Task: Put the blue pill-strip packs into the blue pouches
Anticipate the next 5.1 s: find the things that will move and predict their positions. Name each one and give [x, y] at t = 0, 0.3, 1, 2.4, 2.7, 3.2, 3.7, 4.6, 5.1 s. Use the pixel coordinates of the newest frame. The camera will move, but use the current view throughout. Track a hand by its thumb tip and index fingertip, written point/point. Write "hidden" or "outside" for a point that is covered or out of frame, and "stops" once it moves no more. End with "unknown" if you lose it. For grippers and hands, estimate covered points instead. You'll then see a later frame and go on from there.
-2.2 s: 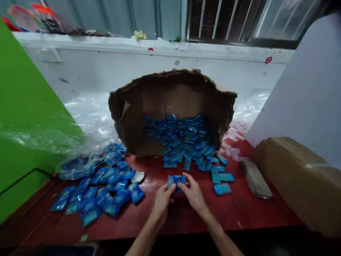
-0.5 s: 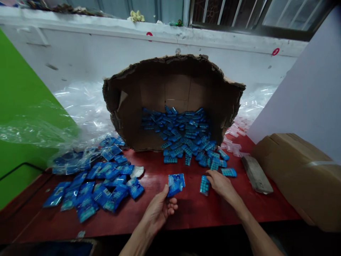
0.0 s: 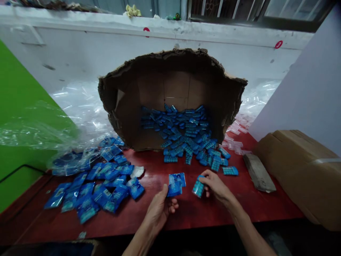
blue pouch: [175, 186] [176, 187] [174, 189] [175, 193] [175, 192] [159, 188] [138, 187] [138, 188] [126, 195]
blue pill-strip pack: [199, 186] [193, 184] [187, 187] [178, 195] [179, 194] hidden hidden hidden hidden
pile of filled blue pouches: [97, 189] [97, 189] [97, 189] [97, 189] [97, 189] [97, 189] [97, 189] [97, 195] [88, 209]
left hand: [169, 185]/[171, 194] [170, 184]/[175, 194] [170, 185]/[174, 191] [175, 191]/[181, 190] [177, 191]/[183, 186] [158, 188]/[162, 186] [163, 187]/[163, 187] [117, 176]/[115, 166] [99, 189]/[104, 184]
right hand: [198, 178]/[200, 178] [196, 177]/[196, 172] [194, 191]/[193, 180] [185, 198]/[183, 177] [186, 198]/[184, 176] [185, 188]/[181, 180] [183, 177]/[181, 180] [133, 217]/[133, 192] [118, 233]/[115, 206]

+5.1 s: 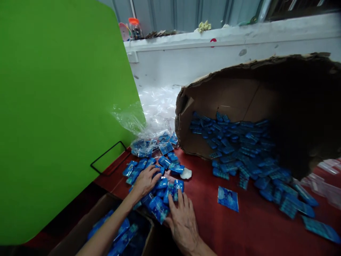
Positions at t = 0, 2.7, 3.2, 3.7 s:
pile of filled blue pouches: [153, 187] [134, 215] stops
small white lump: [186, 174] [184, 171] [185, 158] [189, 159]
right hand: [169, 220]/[169, 195] [185, 170]/[182, 166] [191, 161]/[189, 156] [246, 181]/[243, 175]

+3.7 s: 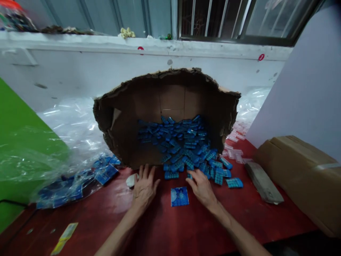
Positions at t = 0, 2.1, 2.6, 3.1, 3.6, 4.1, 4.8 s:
blue pouch: [180, 196] [177, 207] [178, 200] [180, 203] [179, 205] [178, 201] [178, 205]
blue pill-strip pack: hidden hidden hidden hidden [192, 186] [190, 191] [189, 207]
left hand: [156, 176]/[152, 166] [178, 207]/[176, 203] [181, 195]/[181, 203] [178, 195]/[179, 205] [170, 196]/[174, 206] [174, 198]/[177, 207] [176, 201]/[181, 205]
right hand: [189, 177]/[187, 172] [187, 202]/[182, 204] [184, 194]/[187, 202] [187, 178]/[186, 180] [193, 174]/[189, 167] [194, 190]/[191, 178] [193, 216]/[192, 207]

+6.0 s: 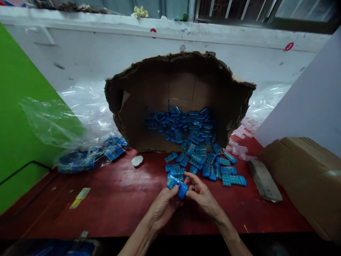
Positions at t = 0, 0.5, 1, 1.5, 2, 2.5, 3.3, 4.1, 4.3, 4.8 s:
blue pouch: [177, 186] [127, 188] [103, 190] stops
blue pouch: hidden [175, 191] [175, 188] [172, 194] [175, 191] [172, 191] [184, 181] [179, 185] stops
left hand: [179, 187]/[185, 183] [122, 190]/[134, 185] [178, 189]/[176, 189] [174, 193]/[171, 198] [176, 188]/[175, 194] [172, 189]/[171, 195] [184, 180]/[186, 186] [174, 181]/[175, 188] stops
right hand: [187, 193]/[184, 175] [183, 190]/[180, 187] [183, 189]/[179, 189] [185, 182]/[181, 184] [179, 182]/[178, 182] [184, 181]/[182, 176] [189, 174]/[191, 185] [199, 179]/[196, 175] [194, 186]/[190, 177] [198, 184]/[190, 174]

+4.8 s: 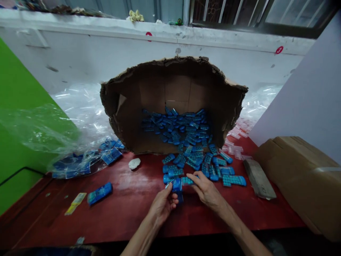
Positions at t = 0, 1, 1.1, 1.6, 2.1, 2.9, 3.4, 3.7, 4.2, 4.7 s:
blue pouch: [175, 186] [176, 188] [178, 188] [179, 192] [181, 193] [119, 181] stops
blue pill-strip pack: [187, 181] [191, 189] [190, 193] [185, 197] [186, 198] hidden hidden hidden hidden hidden
left hand: [173, 183]/[174, 191] [174, 184]/[175, 191] [175, 185]/[177, 190] [178, 189]/[181, 190] [183, 192]/[187, 189] [161, 195]/[163, 195] [174, 190]/[173, 192] [177, 188]/[176, 193] [175, 189]/[176, 194] [167, 191]/[167, 198]
right hand: [195, 185]/[187, 175] [192, 195]/[188, 184] [191, 198]/[187, 187] [190, 203]/[189, 176] [189, 210]/[183, 177] [177, 191]/[173, 187] [180, 189]/[177, 188] [180, 186]/[180, 191] [180, 182]/[182, 193] [178, 174]/[174, 160]

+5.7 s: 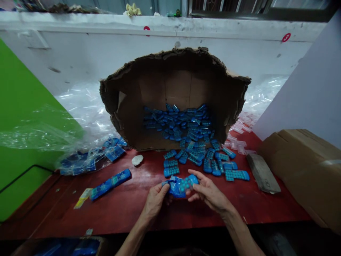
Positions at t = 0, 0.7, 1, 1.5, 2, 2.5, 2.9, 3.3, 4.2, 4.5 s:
blue pouch: [174, 187] [178, 184] [179, 186] [179, 187] [145, 181] [136, 173] stops
blue pill-strip pack: [189, 183] [186, 188] [183, 189] [183, 191] hidden hidden hidden hidden hidden hidden
blue pouch: hidden hidden hidden hidden [177, 187] [175, 187] [174, 183] [176, 187] [170, 191] [170, 191]
left hand: [170, 184]/[171, 194] [172, 182]/[176, 185] [175, 184]/[180, 186] [178, 185]/[184, 188] [138, 185]/[147, 182] [163, 185]/[164, 185] [175, 186]/[173, 187] [174, 184]/[175, 192] [169, 186]/[169, 192] [168, 188]/[167, 193]
right hand: [193, 186]/[189, 171] [185, 197]/[186, 183] [189, 192]/[188, 173] [188, 196]/[184, 176] [184, 184]/[180, 178] [179, 187]/[178, 187] [179, 186]/[175, 186] [180, 180]/[181, 188] [169, 176]/[165, 170] [171, 171]/[169, 167]

